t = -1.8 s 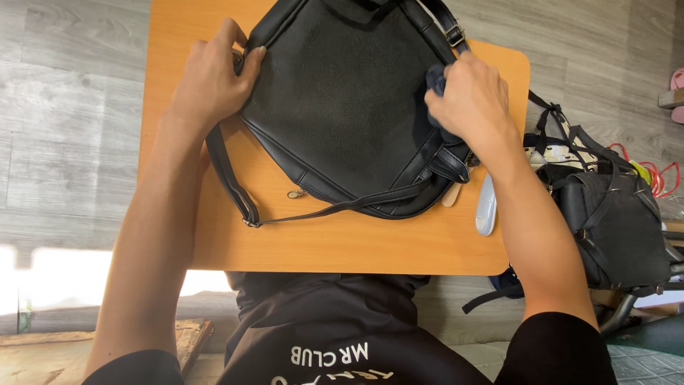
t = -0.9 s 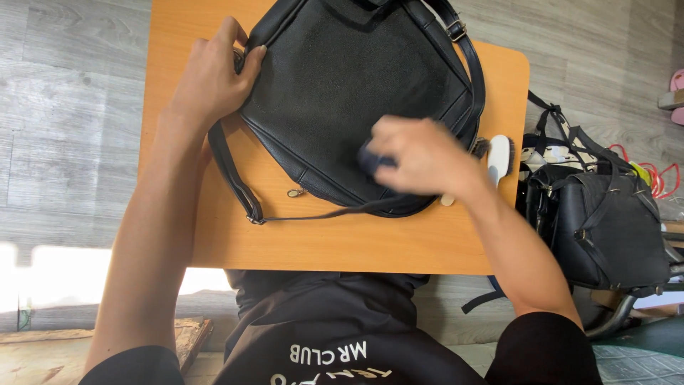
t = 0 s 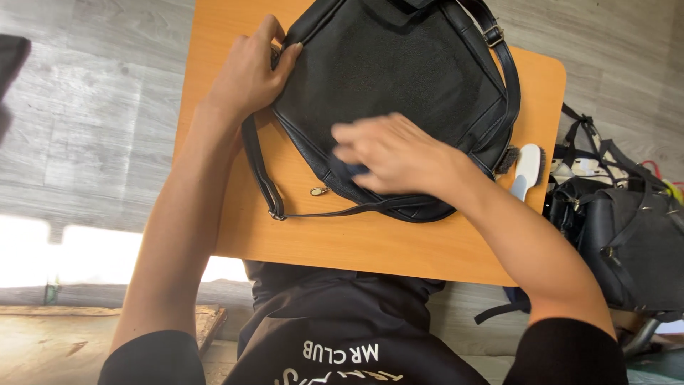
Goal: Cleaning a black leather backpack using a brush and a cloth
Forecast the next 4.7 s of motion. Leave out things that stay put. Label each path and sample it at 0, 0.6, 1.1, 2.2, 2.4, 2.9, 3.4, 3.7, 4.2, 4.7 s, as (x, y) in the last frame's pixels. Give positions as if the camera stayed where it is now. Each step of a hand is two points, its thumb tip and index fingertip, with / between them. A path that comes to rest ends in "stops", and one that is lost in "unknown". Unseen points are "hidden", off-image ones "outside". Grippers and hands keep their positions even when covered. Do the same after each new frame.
dark navy cloth: (348, 169) (297, 77) (330, 102) (290, 147) (332, 129) (450, 98) (379, 135) (390, 67) (376, 89) (463, 111)
left hand: (299, 46)/(282, 46) (289, 32)/(277, 49) (283, 33)/(270, 50) (282, 29)/(274, 46) (280, 29)/(272, 47) (284, 33)/(273, 49) (283, 33)/(268, 50) (283, 34)/(268, 53) (284, 34)/(269, 52) (317, 39)/(292, 49)
right hand: (357, 179)/(359, 155) (302, 86)/(303, 65) (328, 110)/(332, 101) (297, 153)/(303, 135) (324, 135)/(344, 125) (445, 103)/(461, 99) (373, 137)/(377, 131) (389, 75)/(403, 72) (378, 101)/(390, 90) (453, 114)/(471, 102)

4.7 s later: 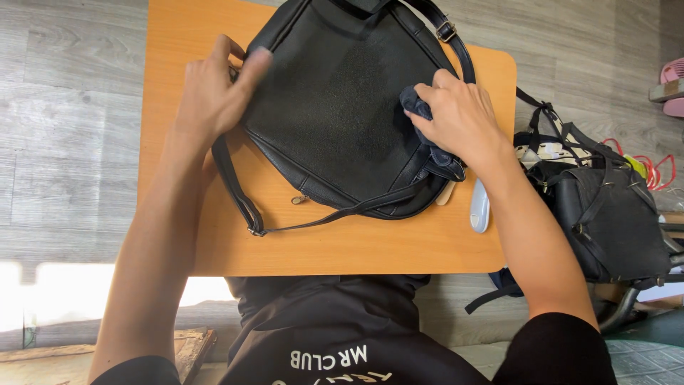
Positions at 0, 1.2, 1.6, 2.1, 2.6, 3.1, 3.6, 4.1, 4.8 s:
black leather backpack: (351, 102) (353, 108) (353, 110) (354, 108) (325, 100) (321, 101) (311, 101) stops
dark navy cloth: (419, 109) (382, 135) (369, 131) (533, 18) (487, 71) stops
small wooden-handled brush: (449, 187) (449, 187) (449, 187) (449, 187) (449, 187) (449, 187) (467, 171) (470, 176) (469, 97)
left hand: (265, 53)/(245, 65) (288, 93)/(242, 64) (288, 95)/(242, 64) (278, 84)/(244, 62) (236, 64)/(212, 54) (257, 70)/(214, 25) (381, 233)/(381, 230) (390, 228)/(388, 227) (380, 227)/(392, 219)
right hand: (409, 112)/(425, 100) (375, 155)/(375, 137) (371, 133)/(372, 107) outside (475, 73)/(497, 44) (493, 178)/(497, 183) (447, 188)/(458, 195) (444, 212)/(456, 214) (442, 134)/(456, 137)

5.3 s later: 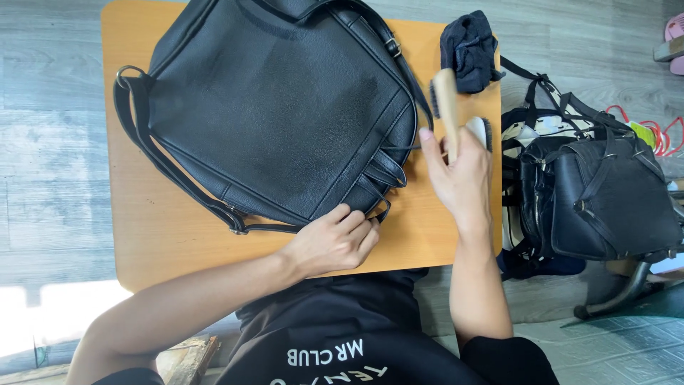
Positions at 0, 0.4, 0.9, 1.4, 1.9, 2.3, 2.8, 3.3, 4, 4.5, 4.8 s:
small wooden-handled brush: (449, 115) (394, 177) (332, 223) (345, 211) (350, 204) (336, 221) (334, 228) (334, 226) (353, 204) (356, 196) (353, 194)
left hand: (371, 231)/(370, 226) (380, 256)/(388, 221) (366, 267)/(364, 257) (368, 265)/(361, 256) (366, 264)/(368, 250) (369, 261)/(359, 261) (364, 262)/(368, 247) (366, 261)/(371, 245) (364, 263)/(368, 248) (363, 261)/(372, 243) (365, 260)/(376, 242)
right hand: (429, 135)/(443, 154) (397, 181)/(402, 171) (341, 234)/(333, 215) (355, 225)/(341, 206) (357, 218)/(346, 195) (350, 231)/(343, 220) (343, 241)/(330, 222) (345, 234)/(340, 210) (360, 217)/(349, 197) (363, 210)/(351, 189) (363, 208)/(349, 187)

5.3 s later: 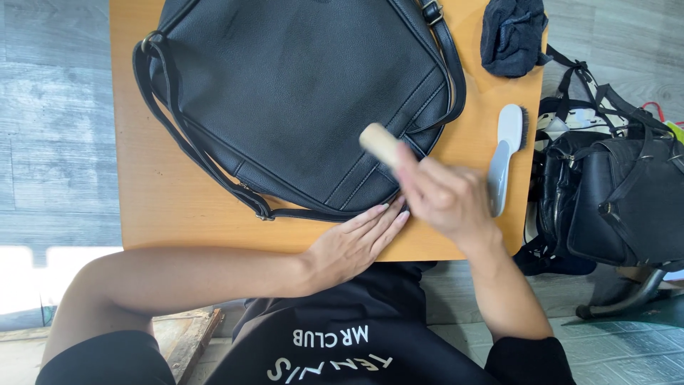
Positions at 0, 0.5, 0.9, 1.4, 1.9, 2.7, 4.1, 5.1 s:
small wooden-handled brush: (399, 158) (394, 158) (398, 158) (413, 143) (418, 139) (419, 134) (383, 158) (401, 137)
right hand: (400, 169)/(398, 158) (402, 167)/(403, 166) (405, 170)/(399, 162) (418, 158)/(407, 136) (423, 151)/(412, 131) (417, 145)/(418, 119) (385, 174)/(371, 140) (406, 158)/(392, 120)

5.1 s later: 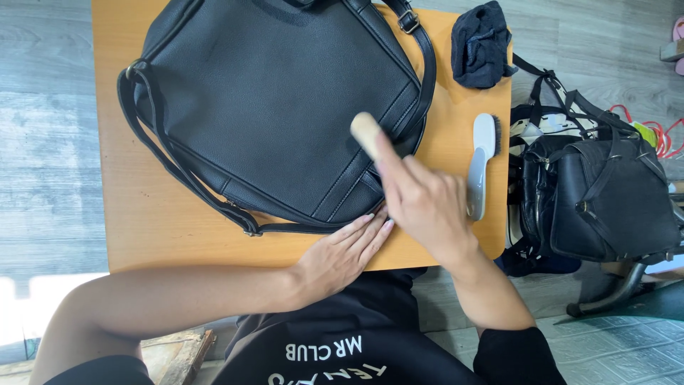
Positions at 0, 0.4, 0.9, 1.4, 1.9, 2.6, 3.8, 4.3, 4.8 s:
small wooden-handled brush: (379, 150) (365, 105) (422, 110) (412, 122) (422, 107) (412, 113) (409, 129) (406, 134) (434, 95)
right hand: (385, 170)/(370, 134) (374, 125)/(364, 92) (427, 120)/(420, 94) (415, 134)/(410, 110) (423, 120)/(415, 97) (417, 128)/(401, 104) (414, 140)/(406, 130) (413, 145)/(395, 128) (434, 108)/(425, 82)

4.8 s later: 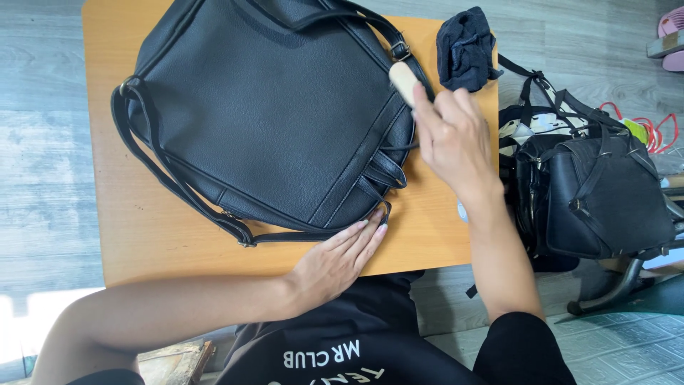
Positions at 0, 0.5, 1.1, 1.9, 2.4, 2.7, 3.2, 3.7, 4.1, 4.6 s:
small wooden-handled brush: (418, 101) (398, 130) (422, 100) (450, 90) (421, 138) (353, 140) (413, 139) (393, 149) (369, 134) (411, 121)
left hand: (358, 255)/(384, 227) (356, 256)/(384, 227) (370, 269)/(391, 230) (329, 213)/(328, 196) (298, 142)/(304, 137) (354, 175)/(363, 158) (352, 180)/(361, 130) (350, 160)/(354, 135) (348, 163)/(333, 145) (351, 162)/(349, 147)
right hand: (419, 114)/(408, 89) (405, 143)/(400, 138) (443, 126)/(430, 107) (449, 103)/(443, 106) (404, 145)/(413, 139) (365, 143)/(363, 140) (392, 147)/(401, 135) (366, 153)/(382, 152) (355, 147)/(378, 147) (383, 141)/(407, 142)

